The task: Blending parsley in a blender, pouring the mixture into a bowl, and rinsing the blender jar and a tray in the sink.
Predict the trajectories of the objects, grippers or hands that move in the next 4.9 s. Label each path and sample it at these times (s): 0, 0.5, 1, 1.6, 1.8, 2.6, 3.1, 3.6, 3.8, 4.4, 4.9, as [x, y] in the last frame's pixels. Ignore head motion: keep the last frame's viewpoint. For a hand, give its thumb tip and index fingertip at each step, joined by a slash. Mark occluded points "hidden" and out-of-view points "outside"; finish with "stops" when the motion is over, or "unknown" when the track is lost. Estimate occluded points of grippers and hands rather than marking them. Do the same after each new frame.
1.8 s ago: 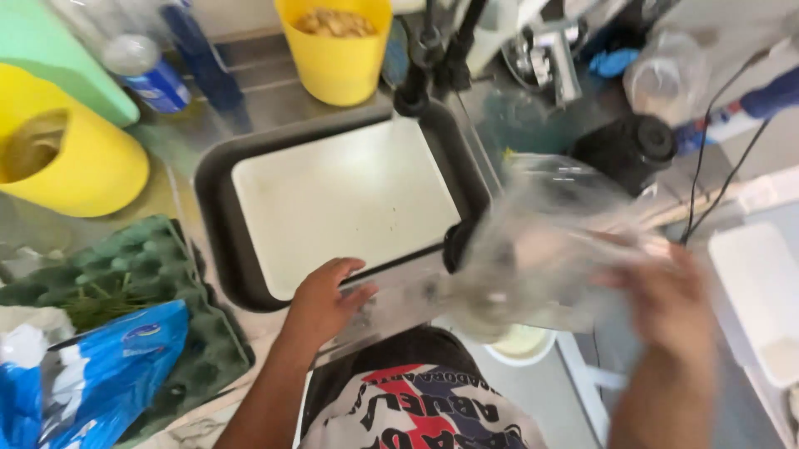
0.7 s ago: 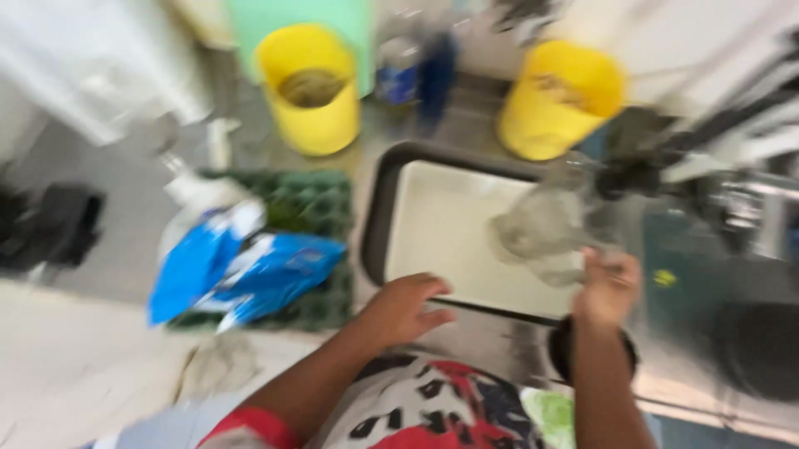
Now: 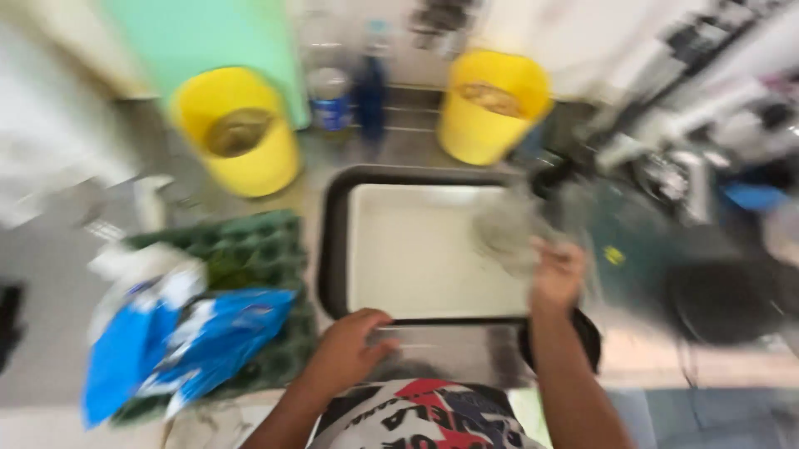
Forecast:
clear blender jar: [518, 224] [522, 213] [513, 219] [513, 211] [506, 220] [516, 222] [509, 221] [511, 224] [520, 212] [487, 265] outside
left hand: [398, 345]/[392, 325] [396, 346]/[391, 326] [393, 340]/[388, 321] [388, 340]/[384, 317] [396, 338]/[388, 319] [387, 336]/[383, 314] [389, 335]/[384, 311] [389, 342]/[385, 320] [385, 344]/[383, 319] [400, 371]/[395, 347] [473, 383]/[465, 354]
right hand: [534, 244]/[549, 254] [524, 242]/[543, 260] [522, 246]/[540, 265] [515, 243]/[531, 263] [517, 243]/[534, 263] [532, 243]/[551, 265] [529, 245]/[549, 265] [532, 250]/[548, 267] [530, 248]/[550, 269] [517, 309]/[540, 322] outside

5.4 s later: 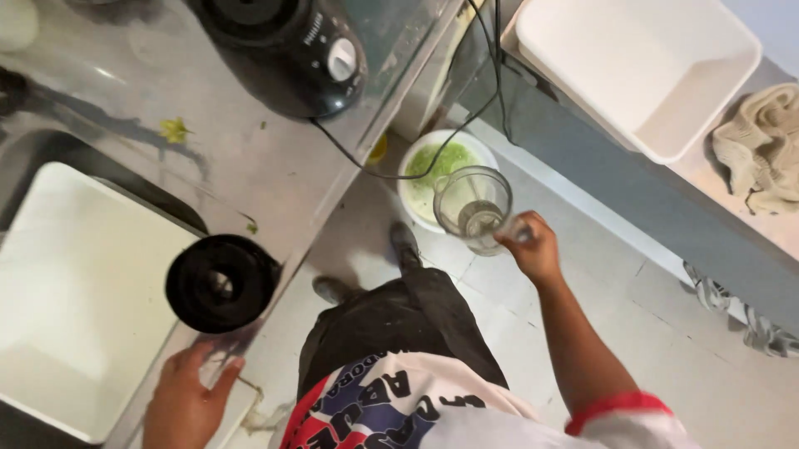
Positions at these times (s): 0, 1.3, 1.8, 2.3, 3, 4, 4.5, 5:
clear blender jar: [476, 208] [493, 213] [485, 204] [513, 222] [236, 275] hidden hidden hidden
round black blender lid: [221, 283] [221, 283] [221, 283] [207, 291] [170, 380] hidden hidden hidden
left hand: [237, 360]/[216, 341] [235, 384]/[208, 378] [186, 299]/[148, 304] [157, 295]/[155, 298] [291, 425]/outside outside/[213, 430] [370, 441]/[369, 448] outside
right hand: [495, 233]/[515, 233] [481, 186]/[495, 177] [494, 209]/[515, 205] [549, 227]/[553, 204] [331, 256]/[326, 217] unknown

